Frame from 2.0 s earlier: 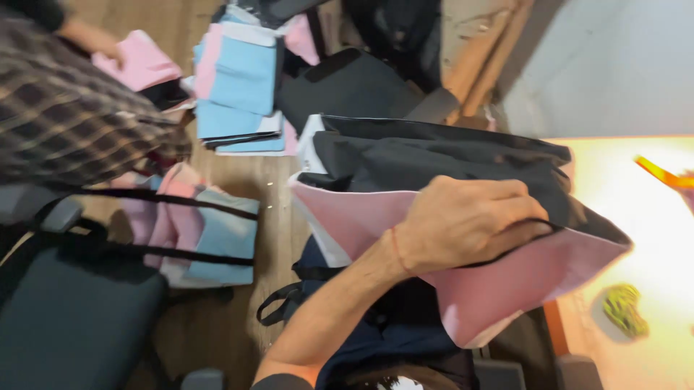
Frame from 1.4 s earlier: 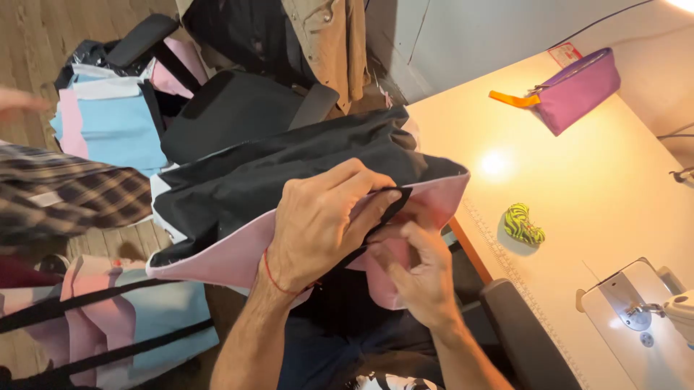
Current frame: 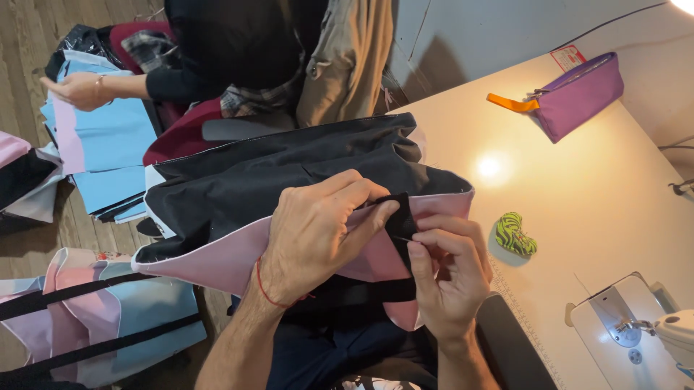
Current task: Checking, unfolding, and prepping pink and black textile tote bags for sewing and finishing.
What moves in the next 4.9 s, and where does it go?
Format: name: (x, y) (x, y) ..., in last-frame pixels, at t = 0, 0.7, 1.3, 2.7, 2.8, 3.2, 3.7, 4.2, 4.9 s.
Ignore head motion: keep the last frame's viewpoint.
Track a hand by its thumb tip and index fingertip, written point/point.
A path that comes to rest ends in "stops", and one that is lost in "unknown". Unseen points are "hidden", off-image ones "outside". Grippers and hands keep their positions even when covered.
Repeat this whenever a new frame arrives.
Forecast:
pink tote bag with black lining and straps: (298, 211) (297, 212) (299, 210) (297, 211) (300, 211) (301, 205) (305, 204) (309, 202) (312, 200)
sewing pin: (404, 239) (409, 223) (409, 222) hidden hidden hidden hidden hidden hidden
left hand: (393, 210)/(380, 198) (395, 218)/(381, 204) (396, 221)/(384, 213) (398, 235)/(393, 217) (397, 238)/(392, 219) (391, 229)/(395, 214) (387, 217)/(392, 203) (394, 220)/(399, 205) (386, 214)/(393, 200)
right hand: (409, 239)/(416, 232) (413, 232)/(427, 231) (412, 228)/(428, 236) (426, 223)/(425, 220) (426, 223)/(425, 219) (422, 214)/(425, 210) (427, 203)/(432, 199) (432, 203)/(436, 201) (418, 211)/(431, 192)

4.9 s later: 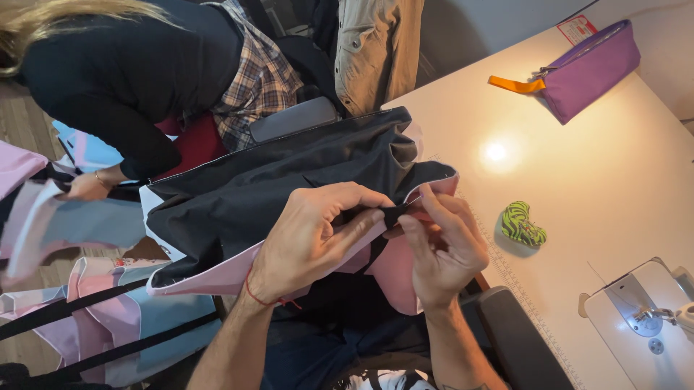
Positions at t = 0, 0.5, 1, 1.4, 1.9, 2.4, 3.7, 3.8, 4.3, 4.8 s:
pink tote bag with black lining and straps: (304, 206) (298, 212) (297, 212) (295, 215) (284, 207) (331, 161) (273, 292) (271, 288) (263, 299) (280, 296)
left hand: (378, 217)/(384, 202) (381, 217)/(388, 207) (378, 221)/(386, 209) (378, 220)/(387, 212) (374, 220)/(374, 202) (229, 196)/(215, 184) (173, 297)/(164, 296) (168, 292)/(170, 296) (174, 293)/(173, 301) (165, 297)/(167, 301)
right hand: (412, 211)/(424, 191) (397, 215)/(413, 190) (397, 216)/(411, 192) (395, 217)/(404, 201) (387, 221)/(401, 198) (361, 238)/(369, 207) (282, 212)/(279, 204) (239, 284)/(242, 272) (251, 249)/(241, 268) (413, 97)/(399, 97)

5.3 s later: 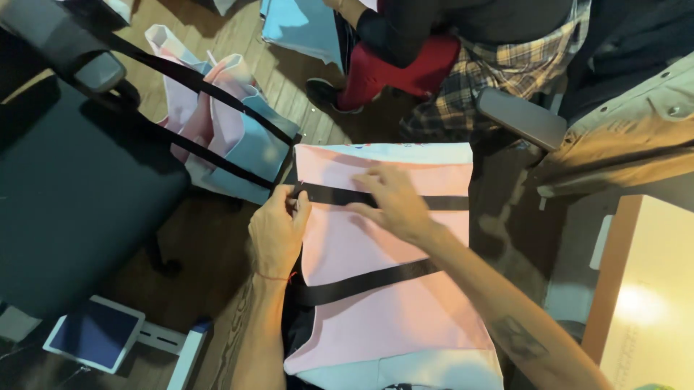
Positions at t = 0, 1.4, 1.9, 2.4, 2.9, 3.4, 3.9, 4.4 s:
pink tote bag with black lining and straps: (385, 265) (385, 240) (377, 240) (369, 263) (365, 273) (350, 300) (351, 287) (362, 248)
left hand: (307, 193)/(298, 193) (296, 147)/(294, 159) (267, 154)/(271, 164) (221, 224)/(224, 225) (187, 219)/(192, 212) (412, 162)/(395, 141) (390, 169)/(380, 151) (296, 181)/(267, 153)
right hand: (353, 209)/(357, 180) (453, 156)/(453, 146) (447, 134)/(442, 108) (400, 114)/(401, 117) (436, 86)/(430, 97) (417, 167)/(417, 159) (429, 192)/(431, 178) (423, 137)/(424, 135)

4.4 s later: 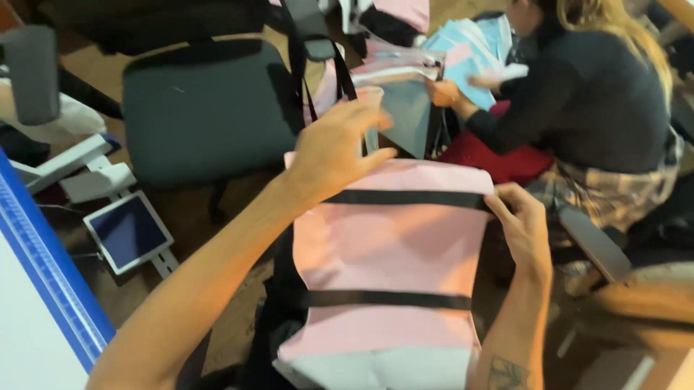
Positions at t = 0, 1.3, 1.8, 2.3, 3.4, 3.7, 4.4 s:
pink tote bag with black lining and straps: (385, 265) (374, 250) (368, 249) (381, 258) (425, 326) (440, 327) (412, 335)
left hand: (390, 161)/(385, 129) (295, 199)/(278, 185) (288, 199)/(291, 177) (298, 205)/(303, 178) (288, 249)/(281, 194) (286, 255)/(280, 203) (284, 271)/(284, 217)
right hand: (481, 198)/(482, 197) (445, 179)/(445, 185) (433, 189)/(442, 185) (475, 206)/(484, 199) (641, 284)/(644, 281) (641, 282)/(645, 275) (637, 307)/(647, 304)

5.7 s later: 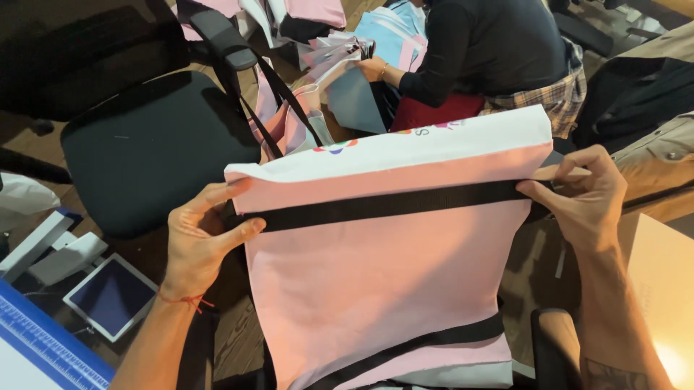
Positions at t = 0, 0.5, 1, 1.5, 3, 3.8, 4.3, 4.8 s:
pink tote bag with black lining and straps: (380, 255) (403, 269) (460, 301) (519, 350) (484, 354) (481, 359) (487, 351) (484, 352)
left hand: (260, 225)/(249, 184) (428, 198)/(431, 132) (539, 296)/(580, 285) (582, 379)/(605, 384) outside stops
right hand: (526, 181)/(561, 174) (517, 217)/(554, 207) (552, 295)/(602, 306) (577, 388)/outside outside outside outside outside

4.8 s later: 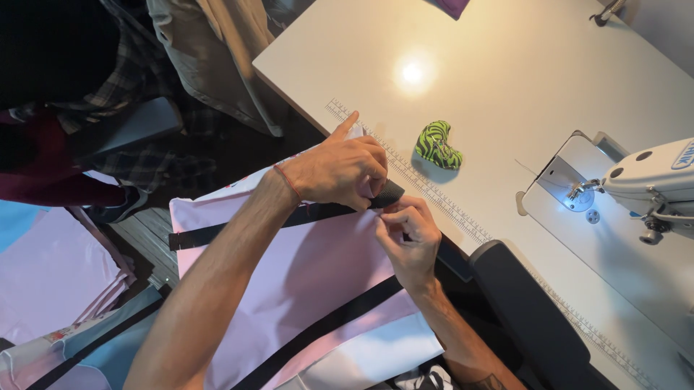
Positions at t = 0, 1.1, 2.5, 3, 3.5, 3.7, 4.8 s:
left hand: (362, 203)/(359, 198) (368, 211)/(389, 190) (374, 211)/(385, 190) (371, 209)/(386, 181) (370, 217)/(381, 190) (369, 216)/(380, 189) (377, 219)/(379, 185)
right hand: (378, 220)/(389, 223) (379, 226)/(384, 225) (378, 232)/(377, 230) (378, 229)/(376, 230) (373, 236)/(377, 241) (374, 241)/(379, 244) (379, 234)/(377, 240)

